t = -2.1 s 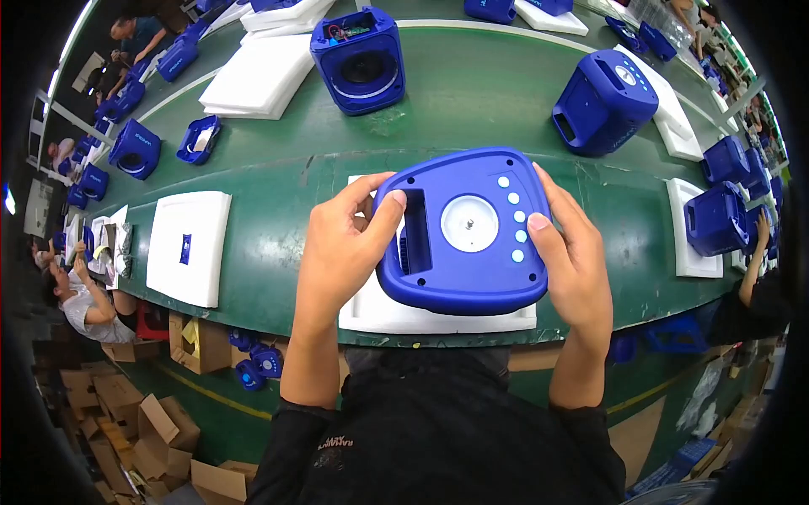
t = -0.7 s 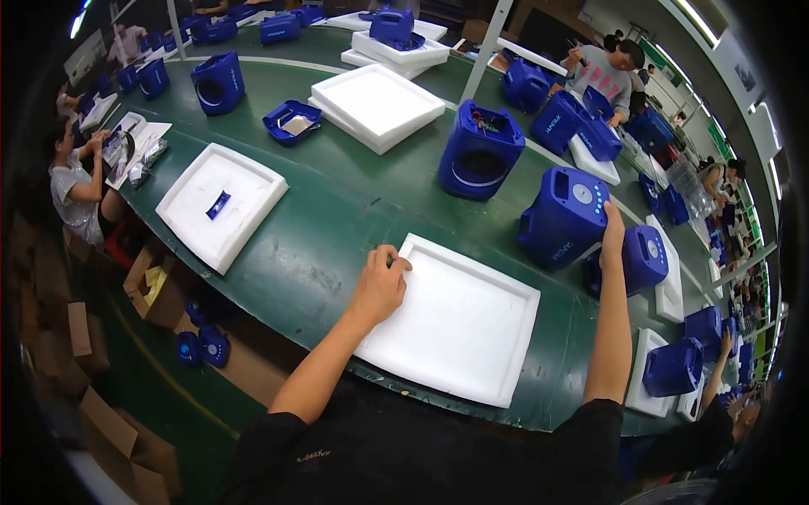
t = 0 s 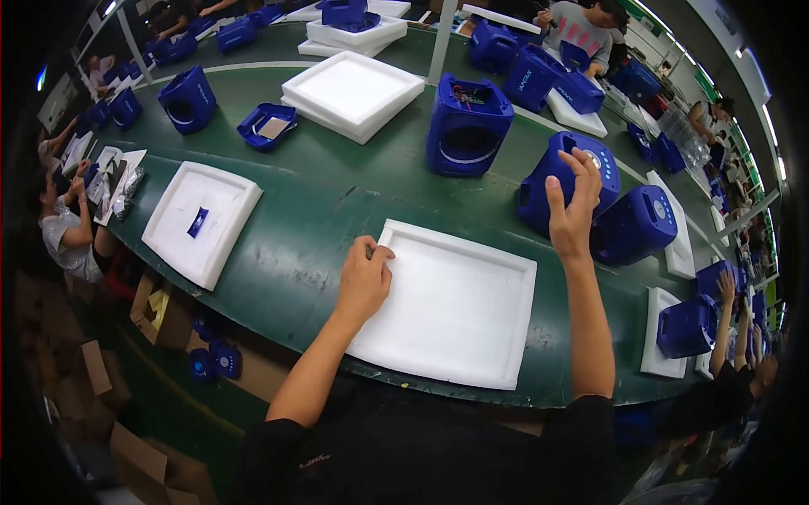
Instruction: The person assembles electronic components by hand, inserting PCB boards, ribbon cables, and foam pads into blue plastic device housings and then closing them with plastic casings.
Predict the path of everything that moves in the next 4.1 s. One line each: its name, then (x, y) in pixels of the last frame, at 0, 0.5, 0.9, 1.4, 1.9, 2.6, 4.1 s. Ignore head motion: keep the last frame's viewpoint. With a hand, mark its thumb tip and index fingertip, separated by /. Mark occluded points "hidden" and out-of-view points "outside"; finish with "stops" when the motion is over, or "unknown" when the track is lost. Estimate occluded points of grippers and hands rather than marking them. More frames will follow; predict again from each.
blue speaker housing: (468, 126) (461, 126) (474, 130) (456, 160) (442, 277) (441, 288) (446, 287)
blue speaker lid with buttons: (267, 126) (267, 126) (267, 126) (267, 126) (267, 126) (295, 133) (368, 401)
left hand: (384, 267)/(389, 257) (377, 264)/(383, 255) (379, 267)/(384, 255) (378, 267)/(382, 251) (379, 252)/(377, 235) (267, 152)/(278, 132) (317, 407)/(319, 360)
right hand: (551, 178)/(563, 155) (440, 129)/(465, 97) (448, 107)/(475, 96) (488, 170)/(504, 141) (466, 343)/(483, 302) (446, 368)/(454, 334) (373, 374)/(348, 362)

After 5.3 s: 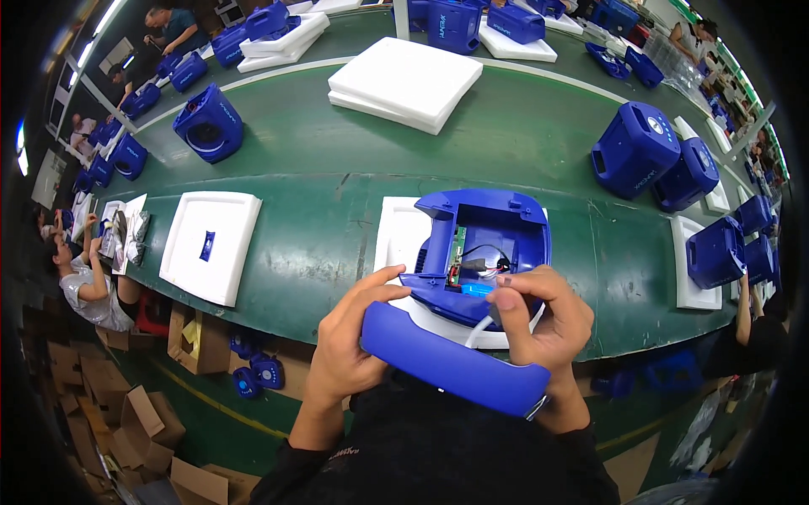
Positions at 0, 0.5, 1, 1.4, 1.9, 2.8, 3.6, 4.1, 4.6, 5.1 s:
blue speaker lid with buttons: (453, 361) (472, 366) (464, 315) (467, 308) (468, 298) (468, 290) stops
left hand: (404, 328)/(402, 290) (418, 328)/(407, 308) (406, 335)/(387, 304) (422, 343)/(413, 303) (428, 336)/(422, 293) (424, 330)/(418, 289) stops
right hand: (491, 289)/(502, 277) (519, 264)/(518, 261) (461, 234)/(464, 230) (467, 248)/(469, 259) (459, 256)/(467, 261) (460, 243)/(466, 250) (461, 242)/(460, 250) (448, 242)/(463, 250) (448, 242)/(470, 243) (450, 231)/(457, 231)

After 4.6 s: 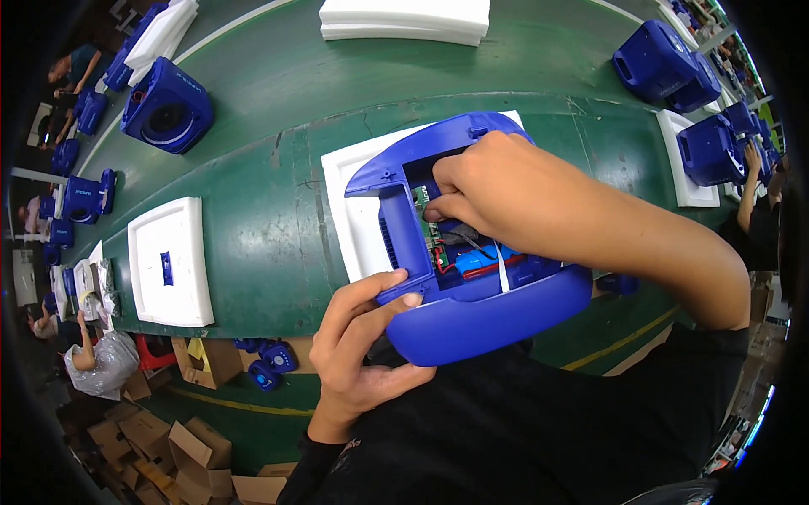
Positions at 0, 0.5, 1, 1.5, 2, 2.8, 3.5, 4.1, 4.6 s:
blue speaker lid with buttons: (490, 319) (493, 323) (490, 322) (487, 324) (478, 325) (463, 330) (467, 273) (447, 206) (436, 203)
left hand: (428, 332)/(409, 294) (432, 337)/(412, 297) (432, 336)/(408, 296) (430, 339)/(409, 299) (416, 339)/(399, 299) (404, 359)/(375, 307) (365, 286)/(291, 227) (349, 184)/(337, 169) (329, 183)/(327, 168)
right hand: (437, 213)/(466, 202) (442, 213)/(451, 203) (467, 240)/(474, 225) (465, 233)/(468, 218) (582, 261)/(577, 246) (542, 307)/(538, 283) (556, 306)/(556, 236) (550, 224)/(521, 168) (550, 245)/(509, 169)

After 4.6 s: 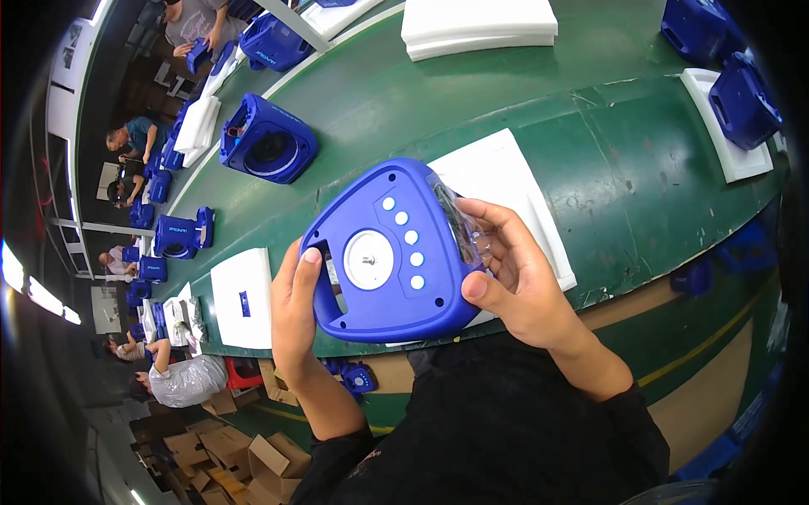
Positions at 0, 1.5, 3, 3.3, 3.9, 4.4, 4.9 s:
blue speaker housing: (404, 250) (440, 240) (434, 234) (452, 113) (468, 42) (482, 57) (482, 57)
blue speaker lid with buttons: (386, 252) (391, 258) (419, 249) (472, 79) outside (455, 6) (455, 6)
left hand: (309, 247)/(321, 230) (401, 294)/(351, 208) (375, 300)/(337, 223) (369, 272)/(351, 253) (386, 275)/(368, 262) (384, 260)/(369, 250) (333, 359)/(334, 359)
right hand: (462, 287)/(460, 205) (416, 325)/(455, 211) (476, 251)/(488, 182) (551, 64)/(526, 55) outside (337, 91)/(322, 70) (323, 353)/(303, 347)

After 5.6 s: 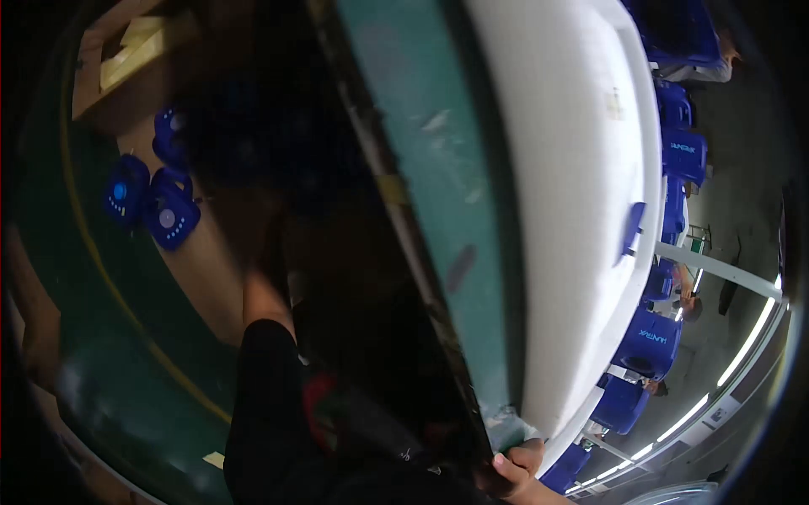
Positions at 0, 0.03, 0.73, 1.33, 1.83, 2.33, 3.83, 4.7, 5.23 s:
blue speaker lid with buttons: hidden hidden (221, 257) (303, 419) (523, 479) (545, 504) (592, 409) stops
blue speaker lid with buttons: hidden hidden (224, 269) (267, 454) (565, 491) (572, 463) (593, 399) stops
left hand: (307, 197)/(292, 185) (316, 203)/(302, 193) (225, 276)/(213, 265) (303, 462)/(225, 452) outside/(498, 477) (538, 476)/(555, 451) (295, 314)/(284, 306) (354, 253)/(353, 240) (281, 342)/(254, 334)
right hand: (481, 464)/(490, 460) (481, 467)/(493, 456) (495, 441)/(500, 443) (480, 442)/(496, 440) (570, 476)/(595, 456) (575, 483)/(587, 483) (538, 455)/(545, 463) (481, 473)/(493, 472) (483, 462)/(499, 463)

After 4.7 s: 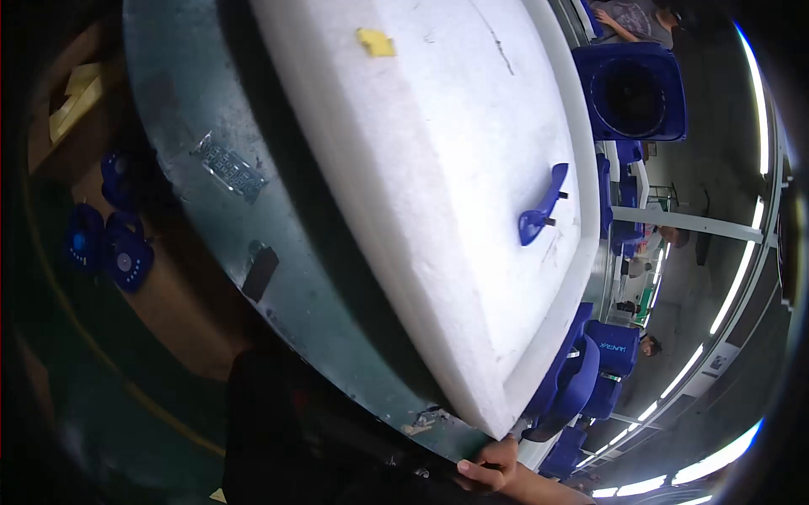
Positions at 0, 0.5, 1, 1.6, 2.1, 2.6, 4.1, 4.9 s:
blue speaker housing: (611, 348) (611, 348) (611, 348) (611, 348) (603, 371) (600, 438) (594, 449) (594, 449)
blue speaker lid with buttons: (573, 383) (573, 383) (573, 383) (557, 374) (559, 371) (514, 343) outside outside
small blue plastic clip: hidden (210, 381) (609, 303) (651, 387) stops
left hand: (299, 260)/(297, 248) (217, 351)/(190, 345) (529, 263)/(552, 238) (525, 408)/(548, 396) (551, 389)/(575, 372) (569, 323)/(582, 288) outside outside
right hand: (450, 468)/(457, 467) (446, 457)/(452, 458) outside (588, 435)/(593, 431) (615, 371)/(623, 373) (585, 474)/(608, 466) (558, 498)/(552, 493) outside/(598, 501)

